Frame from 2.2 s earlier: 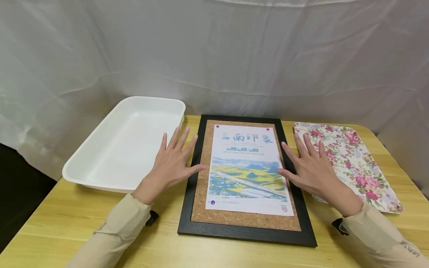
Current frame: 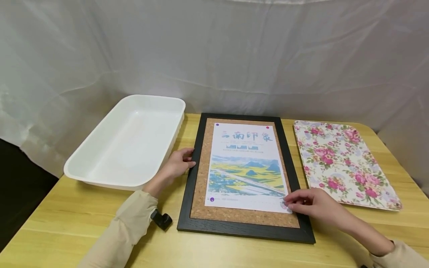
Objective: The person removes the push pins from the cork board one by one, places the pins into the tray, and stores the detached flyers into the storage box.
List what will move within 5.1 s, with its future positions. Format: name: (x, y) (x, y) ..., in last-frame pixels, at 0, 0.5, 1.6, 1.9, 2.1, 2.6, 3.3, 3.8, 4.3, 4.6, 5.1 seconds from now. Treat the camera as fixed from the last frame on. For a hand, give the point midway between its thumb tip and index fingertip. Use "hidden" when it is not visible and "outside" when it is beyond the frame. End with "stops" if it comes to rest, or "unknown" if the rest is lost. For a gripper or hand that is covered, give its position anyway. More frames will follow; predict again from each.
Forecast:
light pink push pin: (284, 205) (284, 205) (283, 206) (283, 207) (282, 208) (282, 207) (284, 203) (284, 191) (288, 171) (288, 159) (290, 139)
right hand: (287, 203) (286, 205) (284, 207) (285, 208) (283, 209) (282, 207) (284, 203) (285, 191) (288, 171) (288, 160) (290, 140)

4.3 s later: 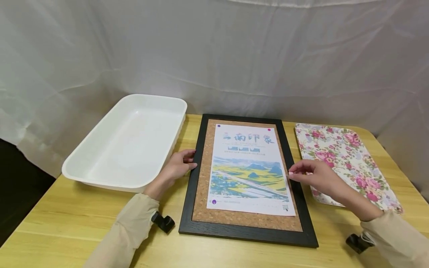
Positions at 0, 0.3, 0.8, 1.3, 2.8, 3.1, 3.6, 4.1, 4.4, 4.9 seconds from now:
light pink push pin: (291, 173) (290, 162) (292, 141) (307, 131) (313, 137) (312, 138) (311, 139) (312, 139) (312, 139) hidden
right hand: (290, 174) (291, 162) (292, 143) (306, 129) (312, 138) (312, 139) (311, 141) (312, 137) (314, 135) (303, 126)

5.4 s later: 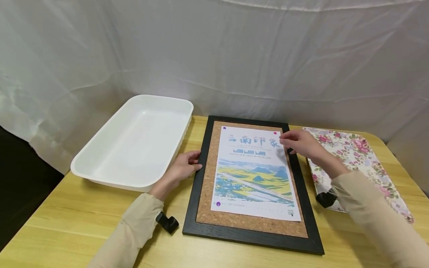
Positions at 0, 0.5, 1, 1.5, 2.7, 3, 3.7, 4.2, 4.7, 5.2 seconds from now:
right hand: (280, 140) (261, 160) (245, 178) (235, 195) (219, 204) stops

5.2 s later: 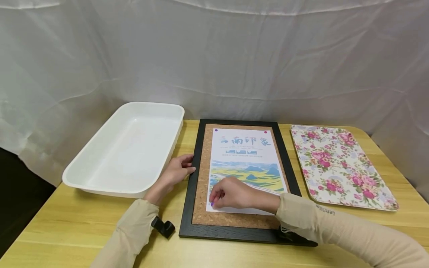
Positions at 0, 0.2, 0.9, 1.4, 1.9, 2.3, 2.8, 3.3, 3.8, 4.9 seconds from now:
purple push pin: (212, 204) (212, 204) (212, 205) (212, 205) (212, 206) (212, 206) (212, 208) (216, 195) (225, 177) (261, 136)
right hand: (213, 206) (213, 207) (213, 208) (214, 208) (213, 208) (214, 208) (213, 212) (216, 198) (225, 177) (262, 137)

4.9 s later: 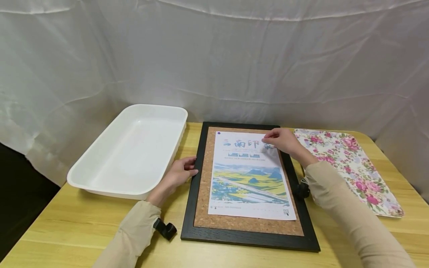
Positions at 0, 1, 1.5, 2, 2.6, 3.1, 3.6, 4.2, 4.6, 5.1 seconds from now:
purple push pin: (263, 139) (301, 136) (312, 139) (312, 140) (313, 143) (314, 143) hidden hidden hidden hidden
right hand: (265, 140) (302, 135) (313, 139) (315, 143) (316, 144) (316, 144) (321, 141) (310, 128) (297, 125) (281, 127)

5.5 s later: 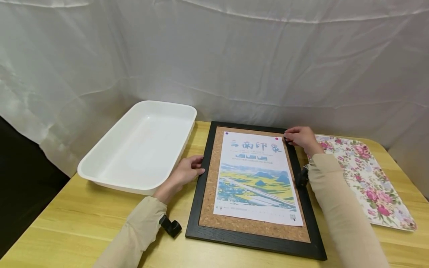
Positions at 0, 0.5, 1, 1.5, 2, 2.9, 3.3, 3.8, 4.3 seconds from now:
right hand: (286, 133) (282, 135) (280, 136) (279, 137) stops

